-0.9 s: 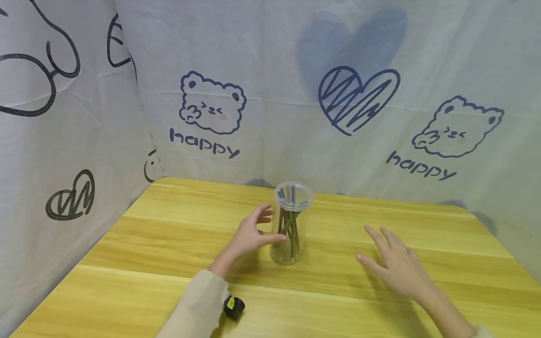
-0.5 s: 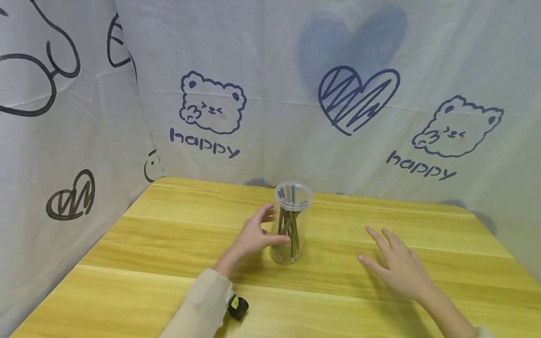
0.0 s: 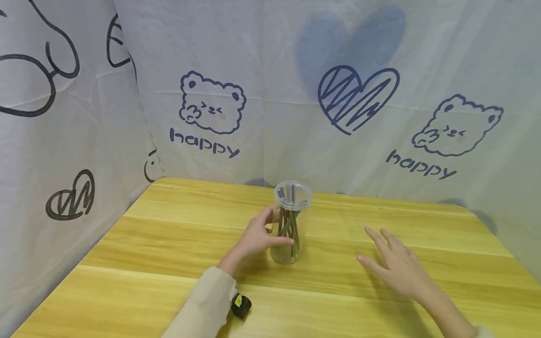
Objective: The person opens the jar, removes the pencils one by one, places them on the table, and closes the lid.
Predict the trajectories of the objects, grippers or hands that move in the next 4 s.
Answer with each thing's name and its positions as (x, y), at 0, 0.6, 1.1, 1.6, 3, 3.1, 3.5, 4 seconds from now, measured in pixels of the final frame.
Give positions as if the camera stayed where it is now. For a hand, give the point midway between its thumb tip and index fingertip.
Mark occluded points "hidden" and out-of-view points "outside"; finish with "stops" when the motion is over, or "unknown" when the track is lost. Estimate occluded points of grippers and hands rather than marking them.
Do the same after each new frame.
clear round jar lid: (293, 193) (298, 193) (303, 195) (308, 199) (325, 213) stops
left hand: (287, 219) (284, 218) (283, 218) (285, 217) (299, 229) stops

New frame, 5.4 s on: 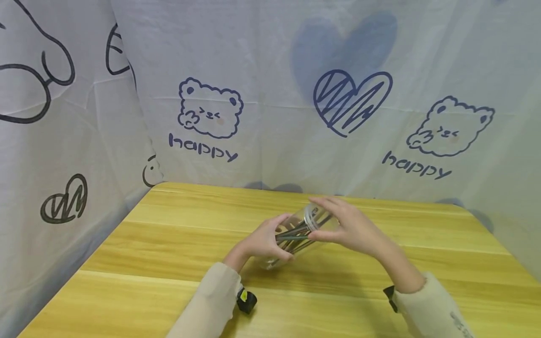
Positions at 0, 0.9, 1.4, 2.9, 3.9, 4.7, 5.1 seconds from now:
clear plastic jar: (292, 238) (292, 238) (293, 237) (292, 235) (271, 232) stops
clear round jar lid: (320, 219) (318, 217) (319, 221) (318, 215) (342, 215) (336, 222) (332, 226)
left hand: (295, 235) (295, 234) (294, 234) (294, 229) (273, 226) (269, 220) (270, 221)
right hand: (305, 214) (306, 210) (306, 218) (305, 209) (326, 212) (330, 213) (331, 225)

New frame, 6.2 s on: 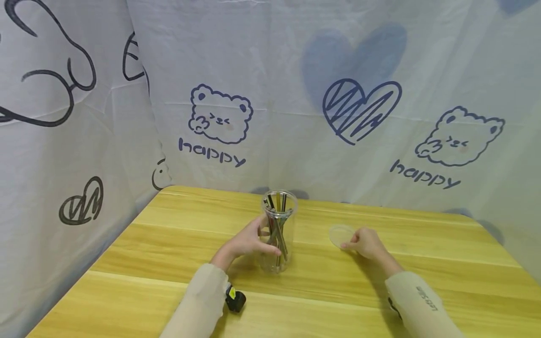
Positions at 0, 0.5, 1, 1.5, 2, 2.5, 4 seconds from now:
left hand: (277, 227) (277, 226) (275, 222) (272, 211) (266, 196) (274, 197) (272, 197)
right hand: (341, 243) (341, 242) (342, 235) (346, 230) (342, 225) (333, 214) (284, 201)

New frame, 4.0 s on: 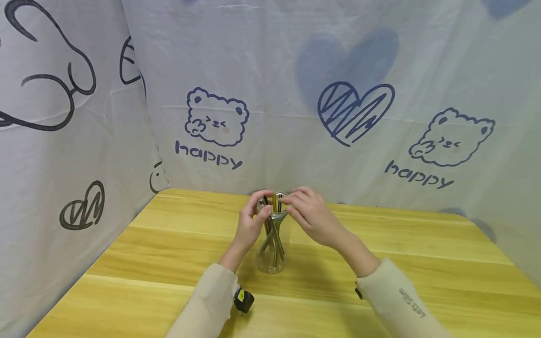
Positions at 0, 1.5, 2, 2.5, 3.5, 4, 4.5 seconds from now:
dark blue striped pencil: hidden hidden hidden hidden (286, 213) (287, 206) (292, 192)
right hand: (281, 203) (280, 209) (279, 210) (277, 207) (291, 183) (293, 184) (296, 170)

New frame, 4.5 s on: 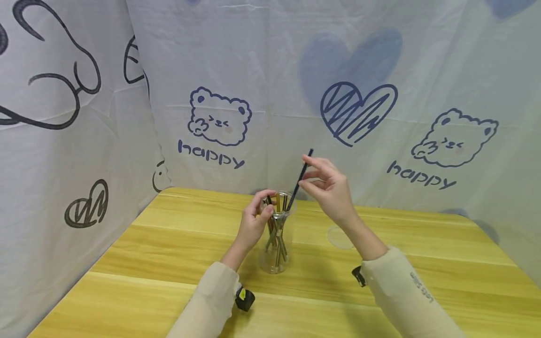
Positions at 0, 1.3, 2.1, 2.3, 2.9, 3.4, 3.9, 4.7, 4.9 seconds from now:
dark blue striped pencil: (295, 192) (314, 175) (322, 185) (318, 192) (312, 211) (307, 229) (306, 244) (303, 262) (303, 265)
right hand: (298, 170) (327, 153) (329, 163) (325, 169) (315, 184) (309, 202) (306, 215) (300, 230) (299, 233)

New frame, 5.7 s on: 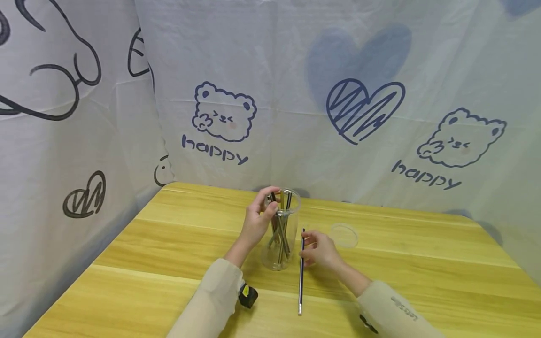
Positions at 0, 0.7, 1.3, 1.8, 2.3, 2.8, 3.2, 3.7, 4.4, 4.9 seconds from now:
right hand: (298, 241) (294, 249) (293, 250) (292, 250) (291, 251) (292, 245) (297, 233) (303, 215) (302, 196) (292, 197)

